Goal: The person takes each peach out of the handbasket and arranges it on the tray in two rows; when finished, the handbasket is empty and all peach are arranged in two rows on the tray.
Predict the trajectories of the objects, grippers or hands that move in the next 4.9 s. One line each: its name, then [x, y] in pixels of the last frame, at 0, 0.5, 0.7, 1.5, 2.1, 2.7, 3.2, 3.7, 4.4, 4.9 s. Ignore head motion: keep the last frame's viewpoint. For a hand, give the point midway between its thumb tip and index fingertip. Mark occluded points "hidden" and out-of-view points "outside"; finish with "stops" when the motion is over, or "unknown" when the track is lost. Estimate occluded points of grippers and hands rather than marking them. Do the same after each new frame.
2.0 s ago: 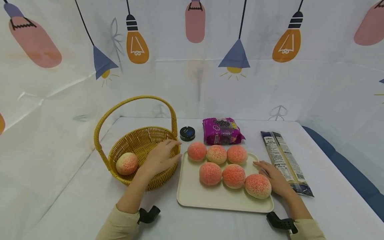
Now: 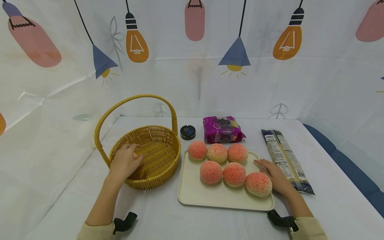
pink and yellow peach: [131, 161] [133, 159] [136, 158] [138, 156] [135, 157] [133, 157] [133, 157] [135, 157] [139, 155] [145, 151]
left hand: [139, 152] [135, 155] [137, 155] [144, 156] [140, 159] [140, 158] [139, 159] [141, 158] [146, 155] [152, 152]

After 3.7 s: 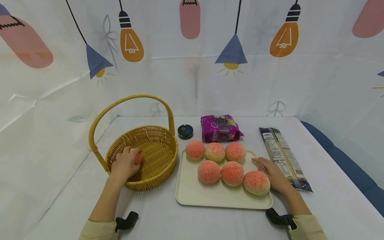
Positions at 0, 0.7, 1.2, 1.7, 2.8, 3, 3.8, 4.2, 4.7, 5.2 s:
pink and yellow peach: [131, 158] [135, 156] [141, 152] [152, 150] [182, 158] [184, 160] [187, 168] stops
left hand: [138, 159] [143, 156] [149, 153] [160, 150] [192, 161] [194, 163] [197, 169] stops

